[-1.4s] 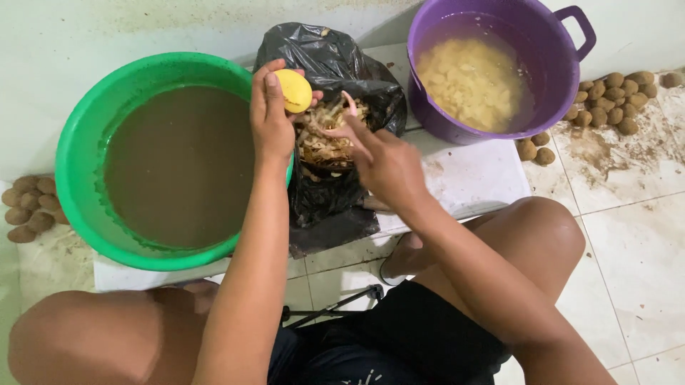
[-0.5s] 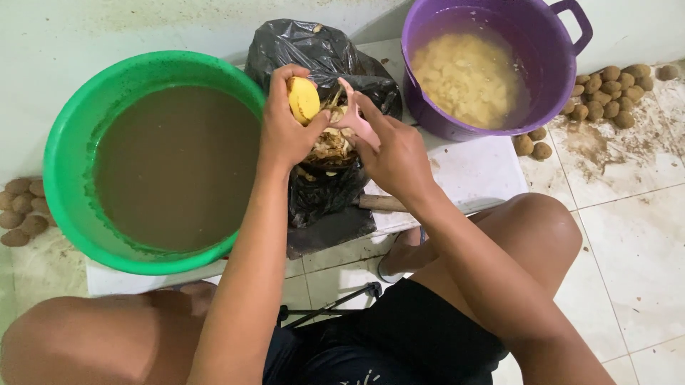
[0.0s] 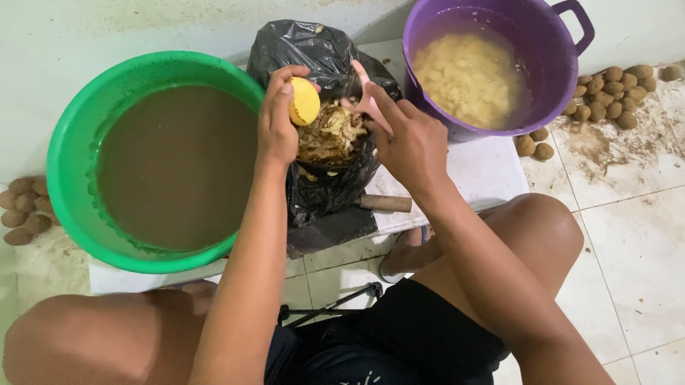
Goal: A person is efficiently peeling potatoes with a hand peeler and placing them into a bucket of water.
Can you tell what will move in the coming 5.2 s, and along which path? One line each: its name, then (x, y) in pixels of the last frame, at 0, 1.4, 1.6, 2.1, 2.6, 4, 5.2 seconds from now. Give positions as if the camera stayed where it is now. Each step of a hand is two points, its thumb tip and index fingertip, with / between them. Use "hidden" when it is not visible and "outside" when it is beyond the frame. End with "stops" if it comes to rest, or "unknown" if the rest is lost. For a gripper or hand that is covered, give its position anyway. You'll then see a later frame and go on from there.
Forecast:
pink Y-shaped peeler: (366, 102) (329, 108) (326, 114) (331, 111) (333, 115) (364, 108) (329, 114)
right hand: (378, 115)/(369, 88) (341, 133)/(335, 102) (339, 139)/(333, 107) (343, 135)/(339, 102) (343, 140)/(338, 106) (372, 130)/(370, 97) (344, 135)/(338, 107)

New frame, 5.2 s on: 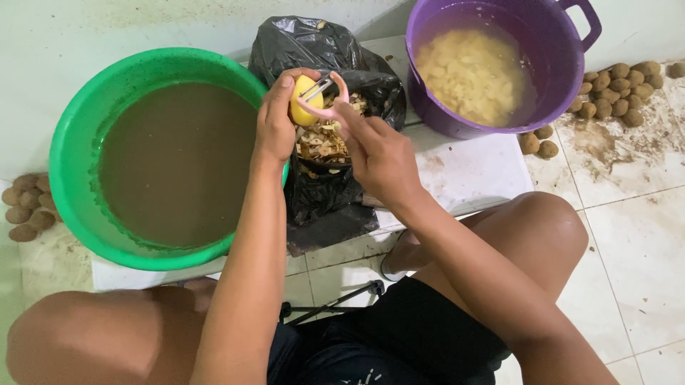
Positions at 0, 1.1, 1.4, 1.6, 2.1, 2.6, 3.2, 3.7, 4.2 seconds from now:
partly peeled yellow potato: (306, 99) (301, 93) (296, 89) (294, 92) (298, 96) (306, 104) (300, 99) (306, 95) (310, 114)
pink Y-shaped peeler: (331, 110) (331, 124) (338, 127) (356, 114) (358, 115) (376, 104) (374, 100) (344, 112) (334, 119)
left hand: (286, 78)/(317, 80) (276, 73)/(292, 73) (273, 70)/(289, 65) (319, 92)/(303, 72) (327, 97)/(309, 85) (331, 109)/(327, 87) (292, 89)/(307, 75) (295, 81)/(313, 72) (302, 107)/(326, 85)
right hand: (346, 132)/(339, 104) (342, 151)/(338, 121) (348, 149)/(344, 121) (366, 135)/(364, 102) (368, 135)/(363, 100) (381, 122)/(383, 85) (377, 115)/(383, 81) (359, 132)/(351, 102) (350, 141)/(339, 110)

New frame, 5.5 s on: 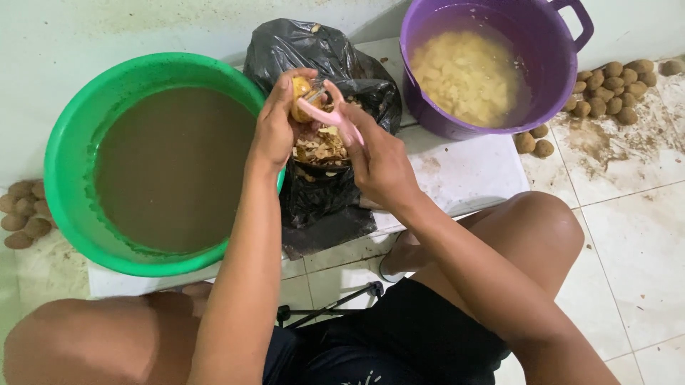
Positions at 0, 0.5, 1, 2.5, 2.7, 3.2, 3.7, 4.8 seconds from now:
partly peeled yellow potato: (305, 99) (308, 110) (307, 114) (305, 101) stops
left hand: (284, 78)/(316, 78) (286, 91)/(300, 78) (287, 86)/(322, 100) (284, 78)/(312, 100) (282, 74)/(305, 96) (281, 76)/(317, 89) (292, 81)/(317, 93) (281, 73)/(319, 103)
right hand: (348, 136)/(342, 109) (339, 126)/(326, 103) (337, 139)/(328, 111) (336, 147)/(333, 112) (336, 147)/(333, 113) (339, 142)/(335, 110) stops

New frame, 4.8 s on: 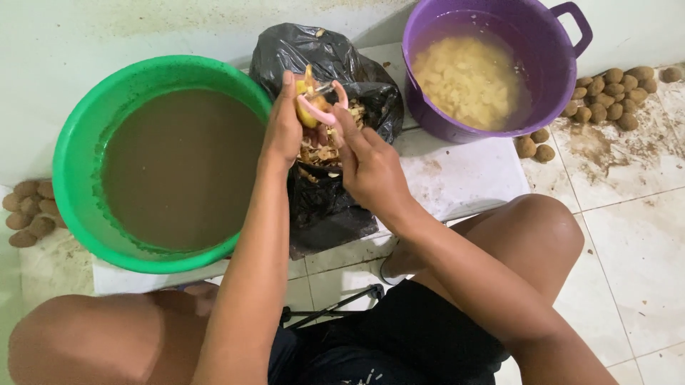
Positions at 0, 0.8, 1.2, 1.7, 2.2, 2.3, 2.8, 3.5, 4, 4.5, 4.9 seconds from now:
partly peeled yellow potato: (310, 105) (308, 108) (309, 107) (304, 99) (305, 105) (304, 105) (303, 100) (309, 101) (293, 97) (317, 104) (322, 99)
pink Y-shaped peeler: (331, 117) (327, 119) (327, 120) (331, 124) (328, 123) (326, 123) (331, 124) (331, 122) (341, 123) (361, 104) (364, 106)
left hand: (287, 74)/(324, 104) (289, 80)/(311, 97) (290, 80)/(311, 90) (284, 73)/(312, 89) (289, 78)/(310, 94) (286, 78)/(308, 92) (286, 72)/(311, 87) (297, 85)/(317, 95) (278, 76)/(301, 81) (324, 96)/(321, 75) (333, 103)/(328, 76)
right hand: (343, 143)/(339, 108) (337, 146)/(335, 112) (341, 145)/(334, 110) (344, 147)/(339, 115) (338, 146)/(334, 114) (336, 148)/(334, 115) (342, 147)/(339, 116) (344, 143)/(337, 112) (353, 145)/(347, 116) (370, 124)/(367, 93) (377, 124)/(371, 93)

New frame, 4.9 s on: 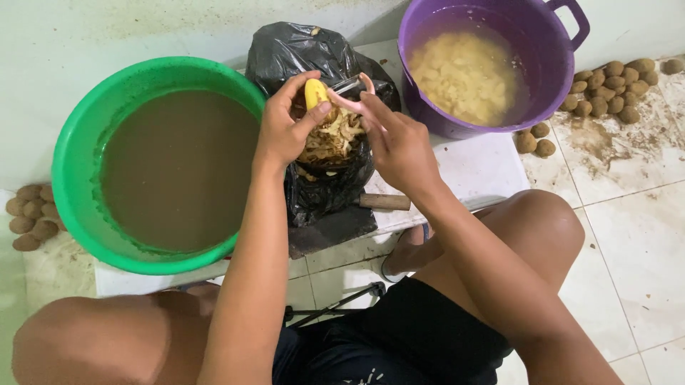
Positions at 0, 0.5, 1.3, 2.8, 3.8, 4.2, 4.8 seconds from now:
partly peeled yellow potato: (317, 98) (295, 98) (303, 103) (305, 106) (302, 98) (310, 108) (303, 110)
pink Y-shaped peeler: (359, 105) (351, 108) (324, 113) (330, 116) (334, 123) (335, 117) (328, 126)
left hand: (327, 102)/(322, 75) (278, 79)/(303, 72) (287, 81)/(310, 86) (290, 78)/(310, 98) (282, 74)/(309, 93) (295, 77)/(315, 102) (287, 84)/(305, 104)
right hand: (372, 122)/(365, 92) (362, 127)/(357, 97) (337, 135)/(331, 103) (340, 139)/(335, 107) (345, 146)/(340, 112) (348, 140)/(342, 108) (343, 147)/(333, 114)

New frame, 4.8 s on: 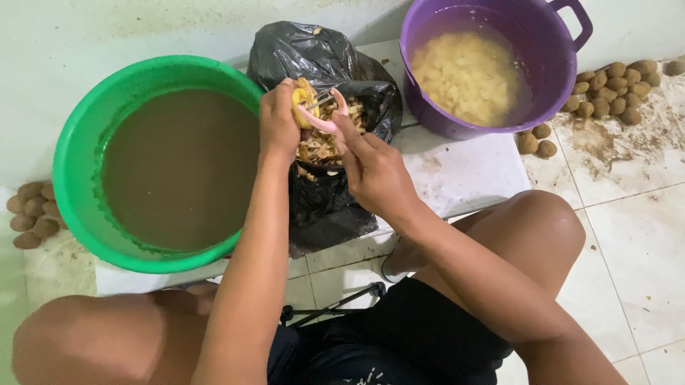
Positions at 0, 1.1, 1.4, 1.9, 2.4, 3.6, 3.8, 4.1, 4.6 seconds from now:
pink Y-shaped peeler: (330, 124) (337, 118) (333, 119) (331, 121) (339, 118) (329, 128) (330, 132) (340, 114) (333, 124)
left hand: (289, 82)/(307, 102) (297, 81)/(318, 98) (294, 83)/(314, 98) (283, 78)/(307, 87) (294, 70)/(307, 109) (279, 79)/(298, 103) (279, 80)/(302, 102) (291, 78)/(320, 98) (294, 88)/(312, 99)

